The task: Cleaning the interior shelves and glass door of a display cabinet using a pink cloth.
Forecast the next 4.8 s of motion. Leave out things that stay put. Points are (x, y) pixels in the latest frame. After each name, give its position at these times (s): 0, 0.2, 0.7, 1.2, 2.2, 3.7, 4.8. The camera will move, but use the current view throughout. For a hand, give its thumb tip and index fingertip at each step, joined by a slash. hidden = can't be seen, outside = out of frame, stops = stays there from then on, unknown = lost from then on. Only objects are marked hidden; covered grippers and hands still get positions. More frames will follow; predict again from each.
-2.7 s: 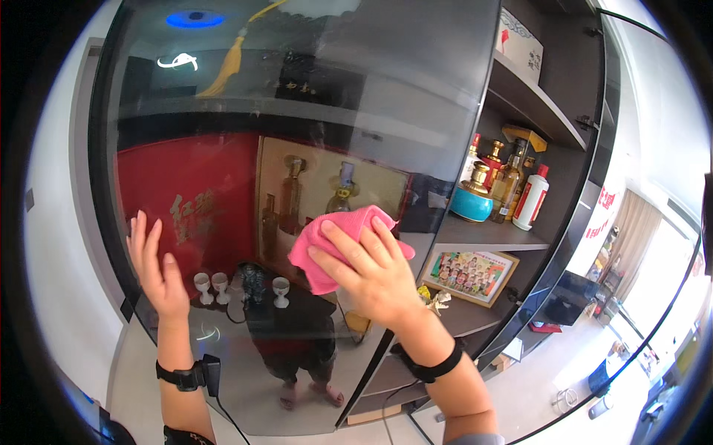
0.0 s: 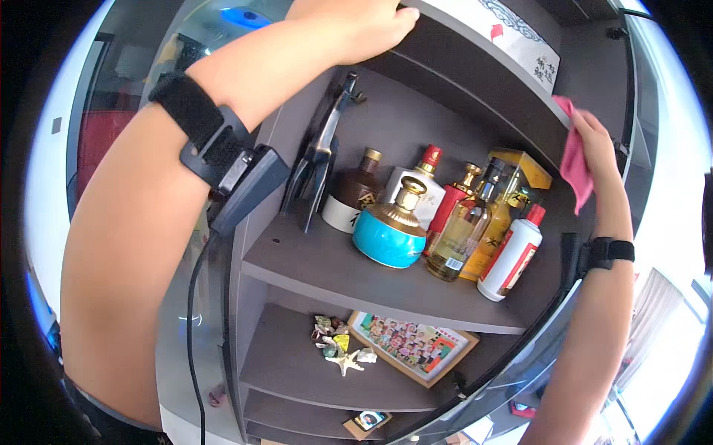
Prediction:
pink cloth: (575, 158) (597, 144) (537, 220) (411, 323) (181, 367) (188, 369) (185, 364)
left hand: (416, 13)/outside (418, 21)/outside (348, 129)/(396, 85) (380, 374)/(365, 307) (195, 334)/(197, 337) (193, 330)/(199, 336) (194, 329)/(198, 330)
right hand: (577, 112)/(570, 116) (614, 123)/(599, 106) (561, 173)/(546, 155) (465, 291)/(442, 269) outside/(229, 440) outside outside

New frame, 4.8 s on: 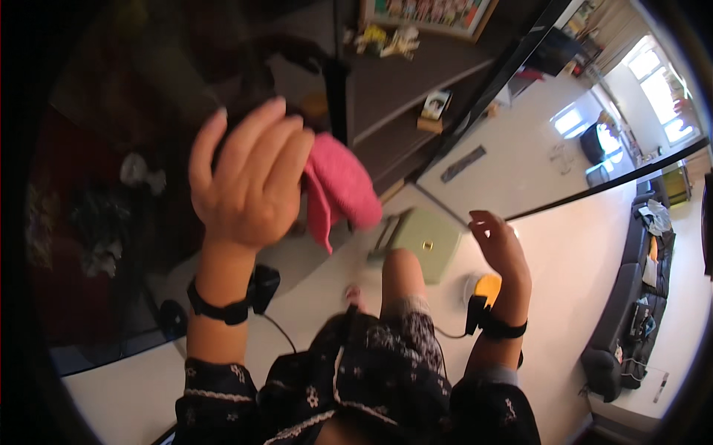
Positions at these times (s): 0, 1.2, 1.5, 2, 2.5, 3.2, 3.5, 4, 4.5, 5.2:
pink cloth: (336, 187) (412, 23) (442, 45) hidden hidden hidden hidden hidden hidden hidden
light green plastic stool: (421, 243) (488, 152) (511, 117) stops
left hand: (295, 140)/(299, 135) (363, 16)/(361, 5) (367, 21)/(364, 13) unknown

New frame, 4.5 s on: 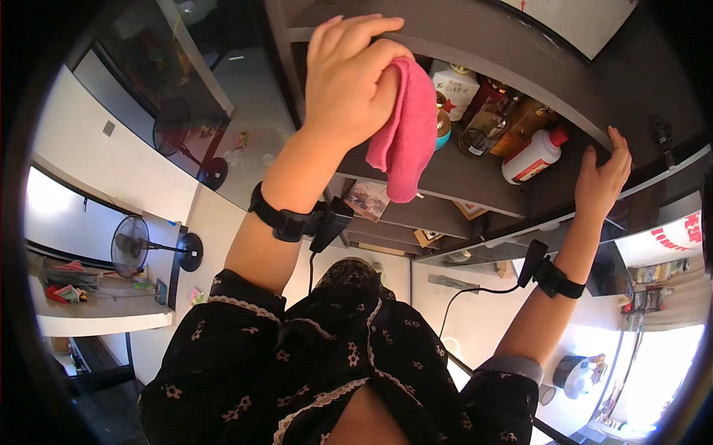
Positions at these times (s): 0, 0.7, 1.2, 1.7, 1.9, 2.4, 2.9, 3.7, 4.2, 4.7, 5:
pink cloth: (408, 128) (399, 137) (432, 127) (533, 163) (637, 142) (605, 104) (562, 75) (583, 88) (582, 103) (589, 99) (552, 76)
left hand: (389, 59)/(403, 54) (395, 63)/(406, 56) (400, 67)/(403, 60) (414, 75)/(407, 62) (407, 70)/(409, 50) (426, 16)/outside (421, 2)/outside unknown
right hand: (595, 146)/(611, 126) (404, 144)/(439, 102) (458, 117)/(453, 103) (580, 152)/(563, 127) (681, 150)/(672, 128) (612, 116)/(611, 99) (548, 81)/(560, 65) (574, 97)/(584, 89) (570, 111)/(583, 98) (570, 97)/(581, 89) (535, 91)/(552, 72)

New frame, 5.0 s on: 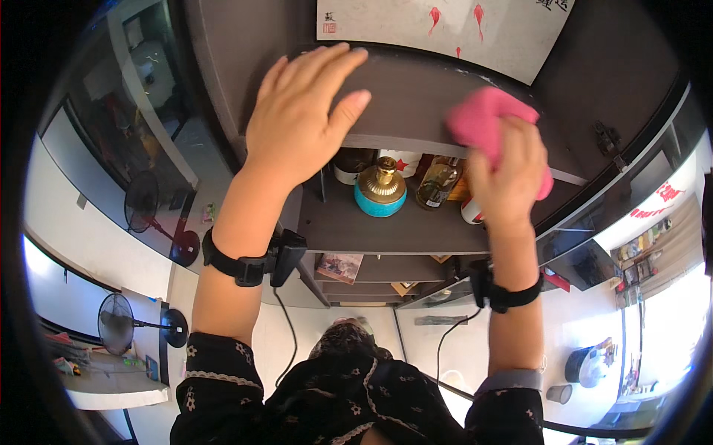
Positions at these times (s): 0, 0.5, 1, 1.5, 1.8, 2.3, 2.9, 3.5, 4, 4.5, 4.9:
pink cloth: (491, 126) (451, 126) (423, 118) (492, 127) (560, 148) (469, 120) (469, 121) (470, 119) (424, 117) (556, 145) (422, 127)
left hand: (361, 90)/(350, 51) (358, 79)/(332, 53) (358, 75)/(330, 54) (360, 79)/(333, 59) (366, 79)/(337, 60) (364, 81)/(336, 62) (360, 79)/(333, 62) (357, 80)/(332, 62) (359, 84)/(334, 73) (363, 91)/(340, 81) (356, 96)/(338, 87)
right hand: (478, 144)/(491, 122) (448, 152)/(462, 117) (429, 141)/(423, 94) (498, 154)/(501, 119) (565, 163)/(574, 139) (474, 139)/(476, 104) (472, 135)/(478, 106) (473, 134)/(480, 105) (434, 139)/(445, 104) (553, 161)/(562, 138) (426, 156)/(432, 112)

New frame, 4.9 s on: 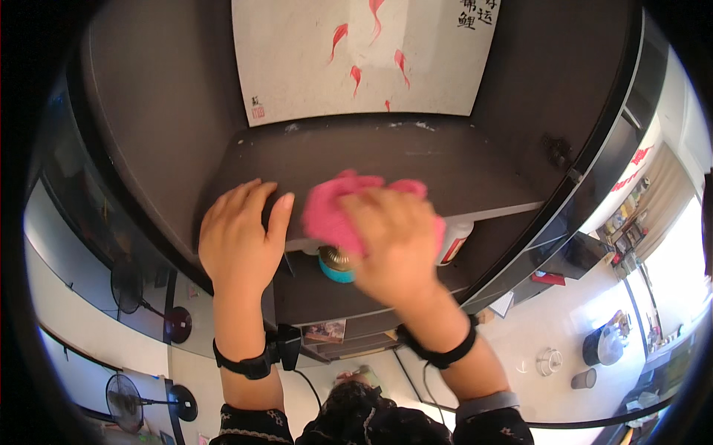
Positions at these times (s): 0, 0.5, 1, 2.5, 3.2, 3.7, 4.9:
pink cloth: (351, 211) (485, 180) (359, 208) (498, 170) (498, 170) (496, 167) (505, 106)
right hand: (363, 236)/(357, 195) (488, 202)/(490, 175) (368, 237)/(359, 197) (505, 182)/(509, 164) (506, 182)/(510, 164) (503, 178)/(508, 159) (517, 111)/(522, 89)

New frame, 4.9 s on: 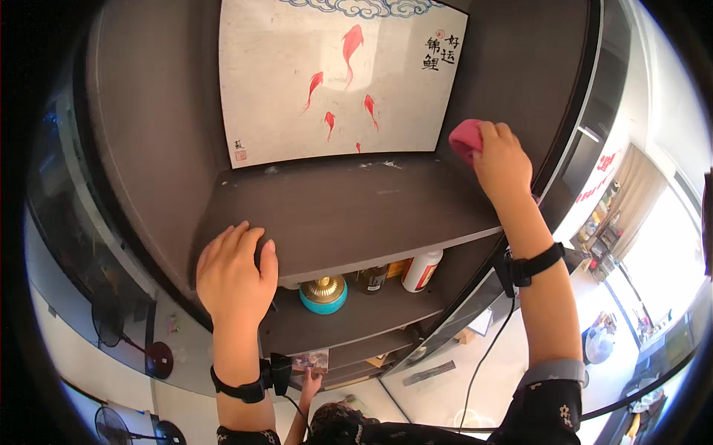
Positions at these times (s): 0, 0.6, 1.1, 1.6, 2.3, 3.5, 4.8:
pink cloth: (468, 140) (465, 196) (474, 180) (398, 221) (347, 203) (453, 171) (411, 191)
right hand: (479, 144)/(483, 123) (444, 179)/(443, 177) (462, 164)/(458, 156) (390, 203)/(369, 182) (349, 222)/(349, 192) (443, 189)/(445, 178) (382, 178)/(390, 178)

